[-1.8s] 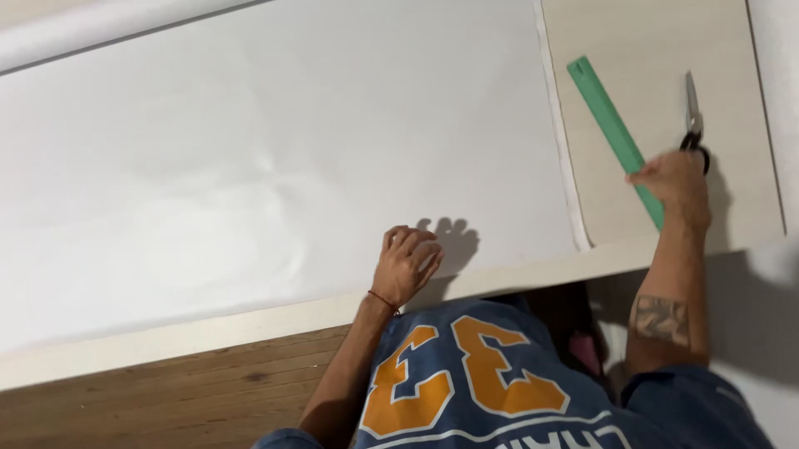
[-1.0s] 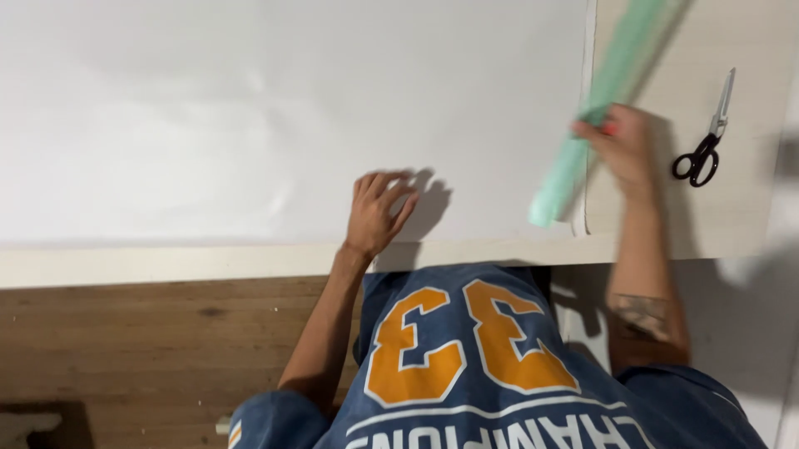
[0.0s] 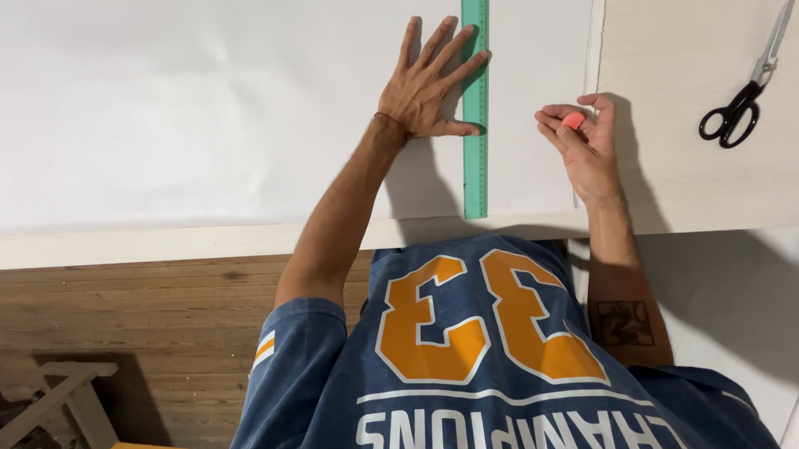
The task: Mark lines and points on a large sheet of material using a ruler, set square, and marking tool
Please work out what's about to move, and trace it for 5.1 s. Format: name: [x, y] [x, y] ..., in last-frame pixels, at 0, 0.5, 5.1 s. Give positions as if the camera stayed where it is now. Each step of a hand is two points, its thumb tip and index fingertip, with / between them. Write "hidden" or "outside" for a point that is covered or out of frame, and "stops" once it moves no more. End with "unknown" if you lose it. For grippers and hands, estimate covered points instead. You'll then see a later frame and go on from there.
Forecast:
green plastic ruler: [474, 94] [474, 96] [464, 65]
left hand: [481, 138]/[490, 51] [480, 140]/[491, 54] [479, 117]/[478, 44]
right hand: [561, 126]/[577, 106] [551, 123]/[553, 118] unknown

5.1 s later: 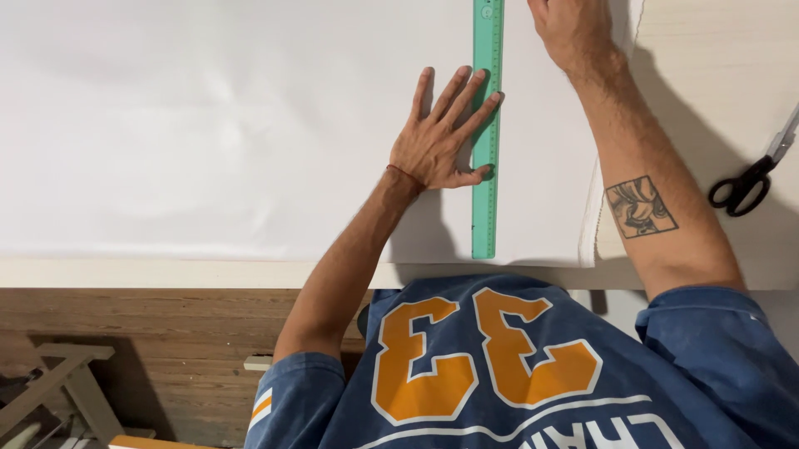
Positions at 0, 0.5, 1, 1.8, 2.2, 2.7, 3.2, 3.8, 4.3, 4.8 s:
green plastic ruler: [486, 122] [486, 119] [486, 118] [485, 119] [487, 125] [386, 140] [341, 145] [337, 139] stops
red tailor's chalk: hidden hidden outside outside outside [645, 122] [492, 193] [506, 176] [510, 172] [520, 169]
left hand: [496, 169]/[501, 95] [496, 170]/[500, 94] [495, 168]/[499, 95] [492, 169]/[498, 95] [494, 172]/[498, 95] [402, 179]/[396, 103] [377, 179]/[368, 106] outside outside unknown

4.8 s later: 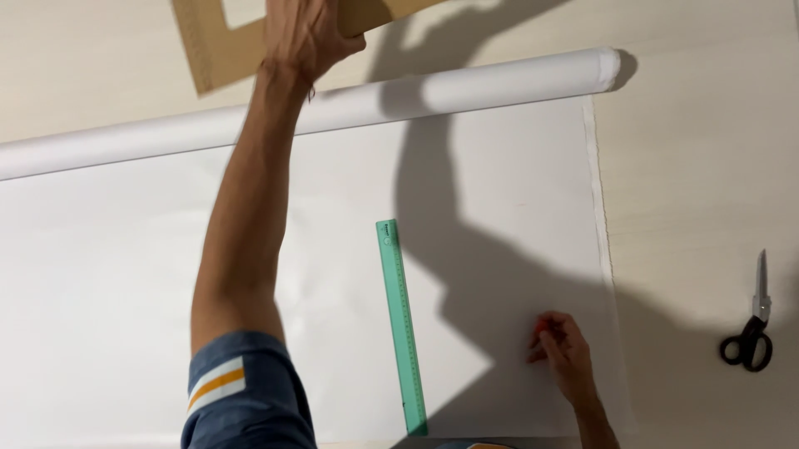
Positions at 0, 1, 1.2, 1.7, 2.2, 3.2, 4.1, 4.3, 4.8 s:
green plastic ruler: [401, 327] [401, 327] [401, 327] [401, 327] [278, 363] [265, 364] stops
red tailor's chalk: [544, 327] outside outside hidden hidden hidden hidden hidden hidden
wooden set square: [477, 100] [704, 330] [698, 355] [635, 342] [525, 271] [461, 252] [479, 246] stops
right hand: [544, 333]/[542, 319] outside [785, 445]/outside outside [626, 315]/[647, 323] [572, 311]/[592, 297] [595, 299]/[604, 288] [592, 302]/[601, 292] [593, 302]/[603, 294]

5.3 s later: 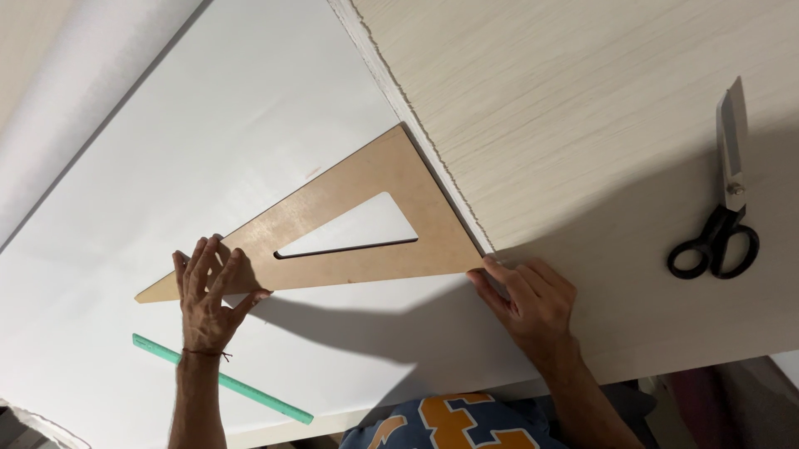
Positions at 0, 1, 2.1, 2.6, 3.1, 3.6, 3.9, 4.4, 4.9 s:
red tailor's chalk: hidden hidden hidden hidden [525, 299] [560, 252] [383, 195] [274, 185] [277, 180]
wooden set square: [318, 241] [313, 241] [314, 249] [313, 247] [309, 249] [305, 248] [301, 253] [281, 254] [282, 250]
left hand: [270, 291]/[242, 251] [269, 291]/[244, 253] [279, 293]/[246, 262] [279, 293]/[246, 263] [276, 294]/[242, 263] [275, 298]/[238, 273] [279, 308]/[231, 286] [295, 297]/[254, 276] [292, 296]/[255, 275]
right hand: [473, 269]/[481, 258] [473, 272]/[478, 261] [486, 273]/[502, 267] [488, 271]/[505, 267] [486, 272]/[501, 264] [563, 258]/[541, 205] [379, 208]/[368, 150] [278, 180]/[270, 181] [285, 178]/[269, 174]

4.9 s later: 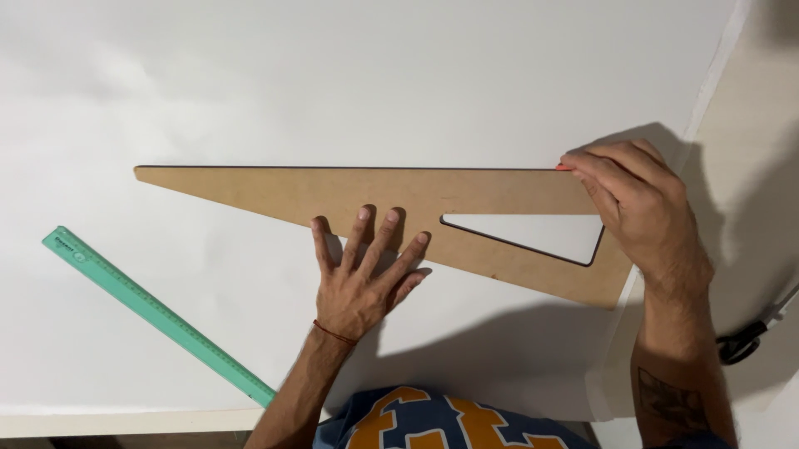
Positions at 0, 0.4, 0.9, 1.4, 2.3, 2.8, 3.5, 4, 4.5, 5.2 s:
red tailor's chalk: [564, 166] [570, 167] [611, 162] [376, 166] [407, 130] [229, 164] [179, 160] [144, 158] [118, 166] [397, 159]
wooden set square: [468, 224] [468, 224] [465, 223] [432, 227] [429, 229] [420, 215] [405, 219] [393, 211] [379, 216] [404, 236]
left hand: [431, 274]/[426, 237] [431, 274]/[427, 237] [429, 273]/[426, 235] [427, 271]/[418, 235] [428, 271]/[417, 233] [419, 268]/[412, 235] [411, 268]/[405, 241] [412, 265]/[398, 243] [401, 261]/[397, 244] [421, 268]/[405, 233]
right hand: [573, 169]/[565, 157] [574, 169]/[570, 158] [616, 158]/[621, 151] [388, 154]/[375, 158] [411, 129]/[396, 131] [238, 154]/[236, 163] [233, 164]/[216, 170] [161, 153]/[143, 162] [132, 152]/[121, 169] [408, 148]/[395, 158]

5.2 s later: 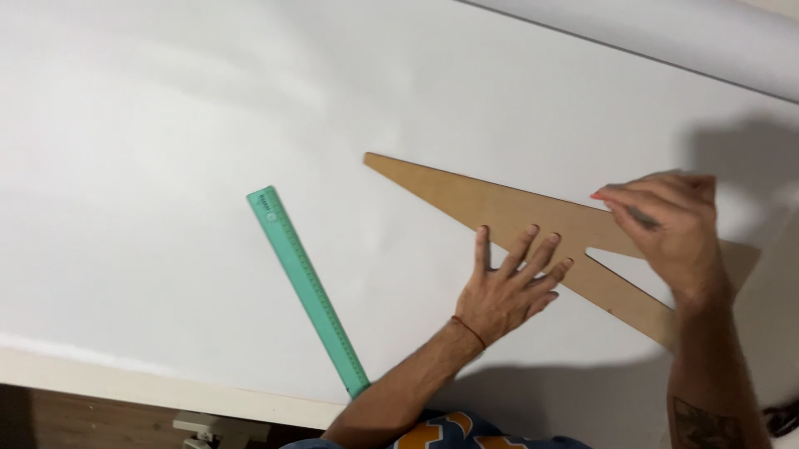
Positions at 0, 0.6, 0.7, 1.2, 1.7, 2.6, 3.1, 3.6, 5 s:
green plastic ruler: [311, 293] [311, 293] [311, 293] [311, 293] [311, 293] [449, 317] [512, 297] [510, 297] [515, 302]
red tailor's chalk: [598, 196] [761, 255] [737, 273] [731, 386] outside outside outside outside [598, 206]
wooden set square: [599, 256] [610, 261] [608, 263] [585, 342] outside [796, 355] [798, 414] stops
left hand: [557, 294]/[571, 258] [558, 296]/[574, 261] [552, 296]/[571, 265] [506, 385]/[535, 364] [400, 417]/[414, 420] [450, 415]/[469, 349] [510, 388]/[544, 312] [505, 386]/[542, 314] [502, 386]/[538, 321]
right hand: [608, 189]/[600, 195] [765, 259]/[765, 245] [742, 280]/[737, 266] [680, 369]/[726, 383] outside [758, 435]/outside outside outside [603, 200]/[601, 205]

